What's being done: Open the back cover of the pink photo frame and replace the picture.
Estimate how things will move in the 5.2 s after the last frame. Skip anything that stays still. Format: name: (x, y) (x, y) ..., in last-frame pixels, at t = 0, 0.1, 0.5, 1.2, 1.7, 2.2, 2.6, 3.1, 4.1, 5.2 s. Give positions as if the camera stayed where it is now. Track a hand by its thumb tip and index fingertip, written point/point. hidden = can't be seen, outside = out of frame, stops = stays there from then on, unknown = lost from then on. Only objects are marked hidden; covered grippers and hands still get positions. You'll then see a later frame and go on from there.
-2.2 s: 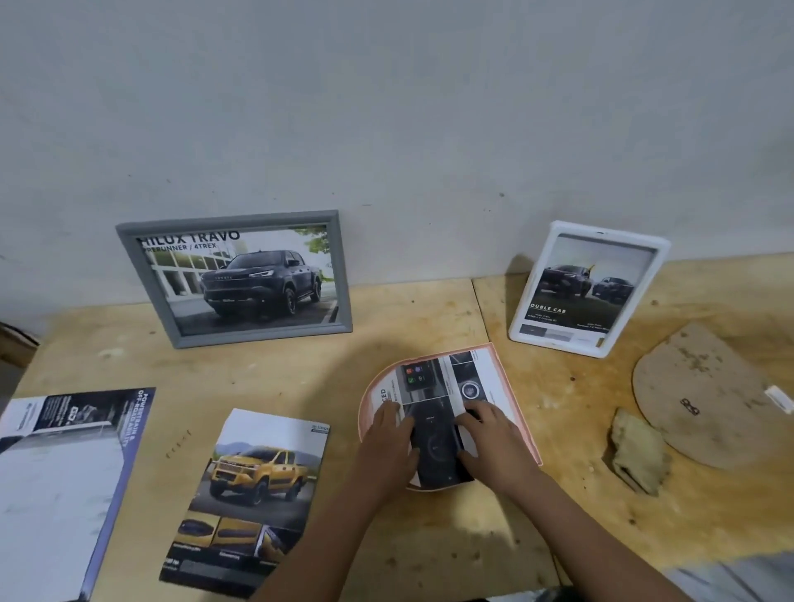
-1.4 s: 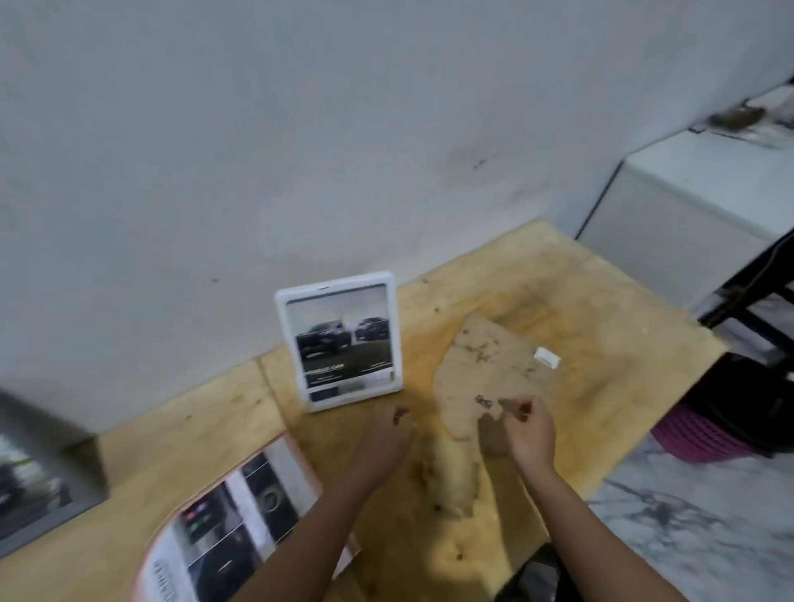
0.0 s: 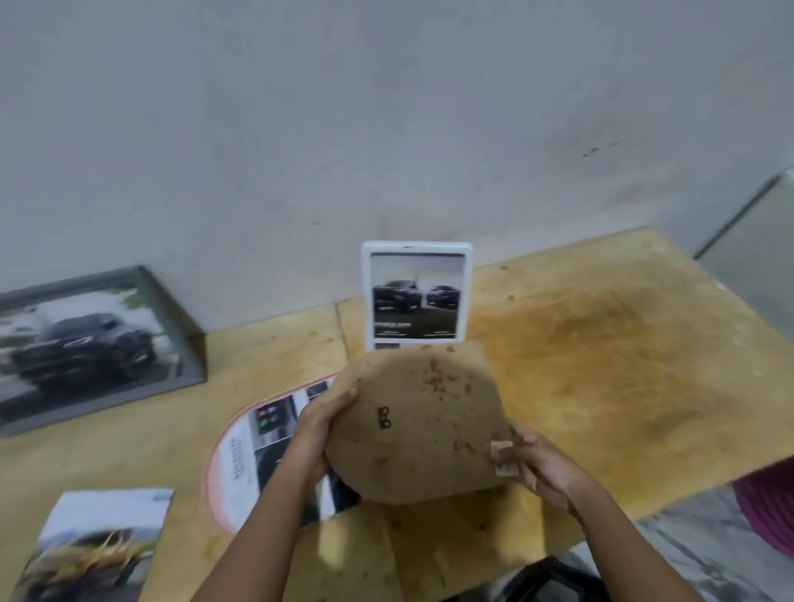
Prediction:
brown arched backing board: (419, 425) (376, 439) (296, 462) (293, 461) (290, 462) (293, 460) (295, 457) (295, 457) (296, 458) (283, 454)
left hand: (360, 391)/(365, 387) (311, 418)/(312, 415) (213, 505)/(206, 476) (209, 509)/(210, 486) (268, 516)/(213, 470) (281, 505)/(228, 455) (284, 508)/(228, 456) (285, 509)/(237, 443) (285, 509)/(239, 444) (207, 501)/(186, 475)
right hand: (488, 458)/(477, 424) (441, 479)/(433, 440) (362, 477)/(371, 449) (358, 466)/(360, 438) (319, 510)/(333, 441) (321, 505)/(324, 435) (323, 497)/(317, 427) (321, 502)/(300, 414) (316, 496)/(303, 425) (342, 448)/(359, 415)

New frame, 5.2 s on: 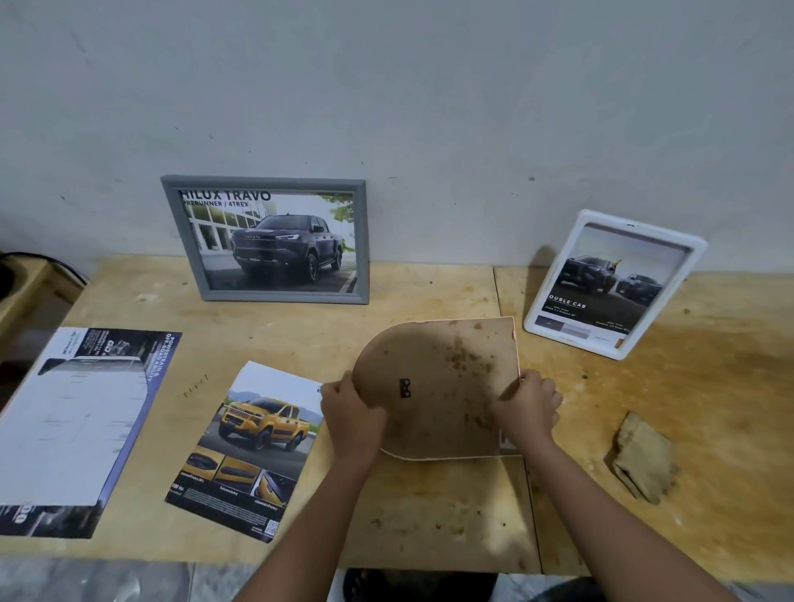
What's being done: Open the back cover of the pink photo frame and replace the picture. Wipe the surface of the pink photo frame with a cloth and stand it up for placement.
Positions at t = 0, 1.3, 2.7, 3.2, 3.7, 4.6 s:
tan wiping cloth: (643, 458) (643, 458) (530, 388) (503, 348) (448, 340) (360, 396)
left hand: (373, 406)/(356, 378) (366, 434)/(364, 412) (361, 432)/(355, 414) (366, 432)/(349, 403) (365, 434)/(352, 407) (364, 434)/(353, 410)
right hand: (500, 402)/(518, 378) (511, 434)/(512, 403) (560, 384)/(541, 374) (532, 345)/(519, 344) (434, 349)/(432, 348) (362, 412)/(367, 411)

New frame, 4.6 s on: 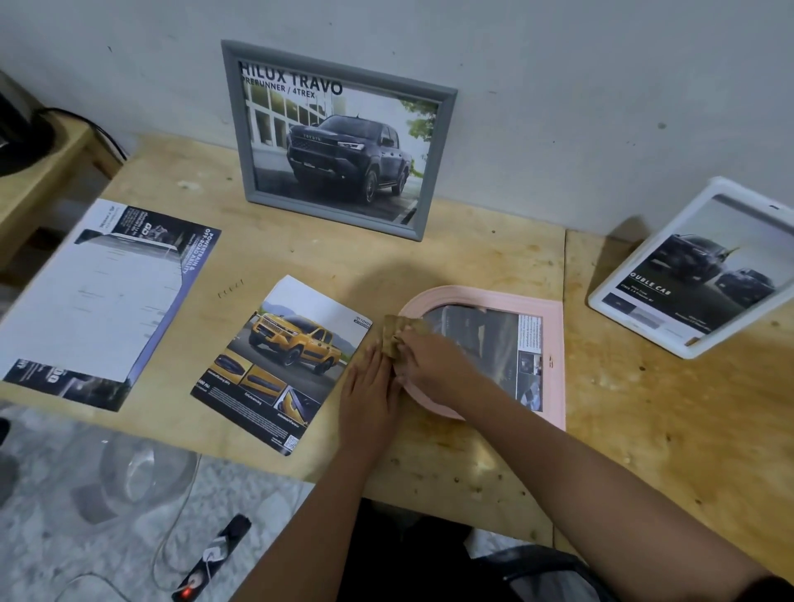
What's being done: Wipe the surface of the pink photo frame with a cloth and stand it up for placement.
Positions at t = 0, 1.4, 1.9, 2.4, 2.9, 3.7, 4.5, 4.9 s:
tan wiping cloth: (401, 335) (465, 411) (495, 419) (538, 414) (549, 415) (565, 390) (553, 352) (547, 341)
left hand: (397, 375)/(387, 347) (401, 336)/(397, 329) (400, 335)/(399, 328) (397, 335)/(396, 327) (398, 365)/(388, 335) stops
right hand: (400, 352)/(404, 352) (430, 438)/(423, 414) (491, 442)/(470, 420) (528, 435)/(511, 419) (537, 438)/(519, 415) (576, 413)/(564, 386) (556, 376)/(543, 351) (550, 365)/(538, 339)

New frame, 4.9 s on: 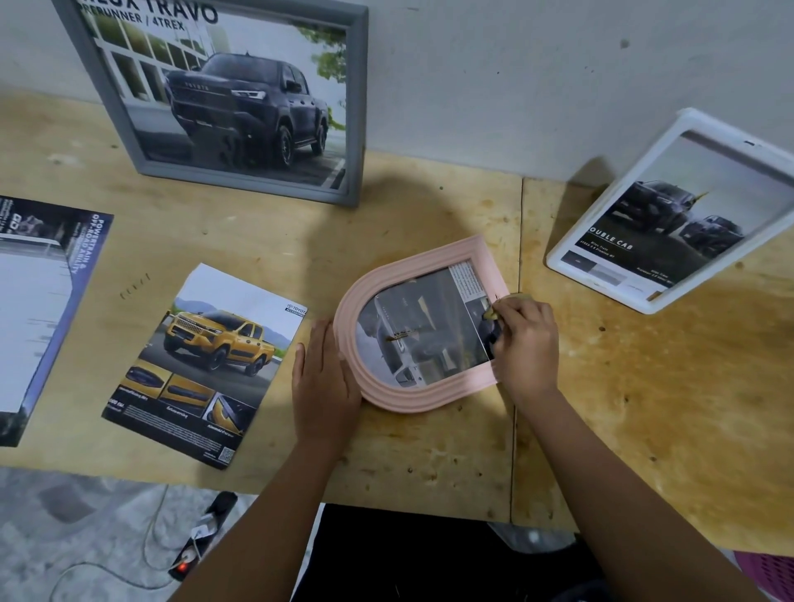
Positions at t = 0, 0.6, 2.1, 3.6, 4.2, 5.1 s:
tan wiping cloth: (501, 314) (484, 288) (465, 238) (465, 275) (499, 278) (542, 255)
right hand: (506, 337)/(493, 310) (497, 306)/(481, 284) (477, 274)/(477, 235) (482, 277)/(476, 262) (527, 273)/(522, 266) (565, 252)/(559, 240)

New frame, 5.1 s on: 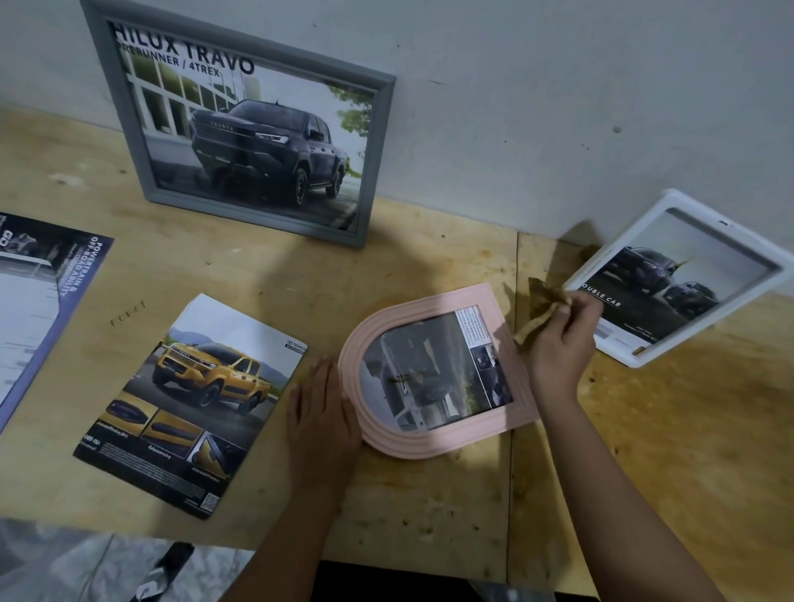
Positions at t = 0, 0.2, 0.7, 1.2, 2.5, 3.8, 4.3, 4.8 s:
tan wiping cloth: (543, 308) (478, 311) (496, 351) (477, 370) (424, 368) (447, 366) (448, 353) (415, 371)
left hand: (342, 396)/(329, 367) (342, 395)/(330, 368) (342, 396)/(330, 366) (343, 394)/(332, 364) (342, 394)/(332, 366) (342, 394)/(333, 366) (362, 386)/(335, 354) (360, 388)/(325, 351)
right hand: (565, 307)/(559, 294) (493, 322)/(481, 308) (511, 357)/(495, 348) (465, 382)/(462, 367) (388, 385)/(387, 383) (448, 389)/(427, 382) (449, 352)/(439, 327) (427, 409)/(404, 402)

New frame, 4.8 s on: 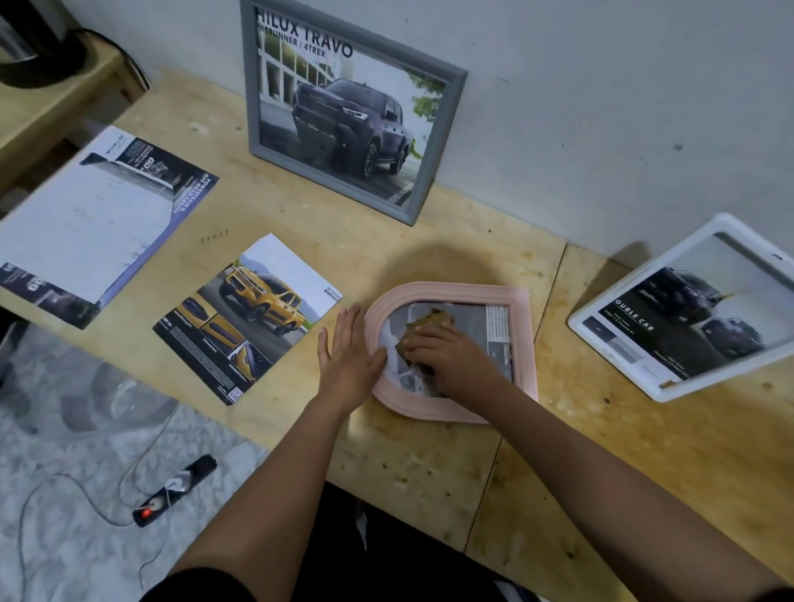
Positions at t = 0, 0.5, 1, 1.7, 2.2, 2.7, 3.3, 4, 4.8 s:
pink arched photo frame: (453, 351) (452, 354) (452, 366) (452, 363) (455, 365) (450, 358) (542, 252) (548, 175) (567, 174)
tan wiping cloth: (427, 335) (468, 347) (475, 376) (659, 407) (643, 502) (634, 489) stops
left hand: (378, 343)/(357, 304) (378, 343)/(359, 304) (379, 344)/(360, 304) (382, 346)/(362, 304) (382, 348)/(361, 309) (378, 350)/(371, 316) (488, 142)/(498, 158) (561, 91)/(561, 84) (562, 114)/(586, 93)
right hand: (432, 377)/(413, 366) (469, 374)/(451, 368) (483, 368)/(474, 371) (669, 413)/(663, 399) (587, 477)/(619, 451) (521, 418)/(526, 401) (558, 335)/(594, 315) (518, 290)/(514, 283) (523, 287)/(531, 288)

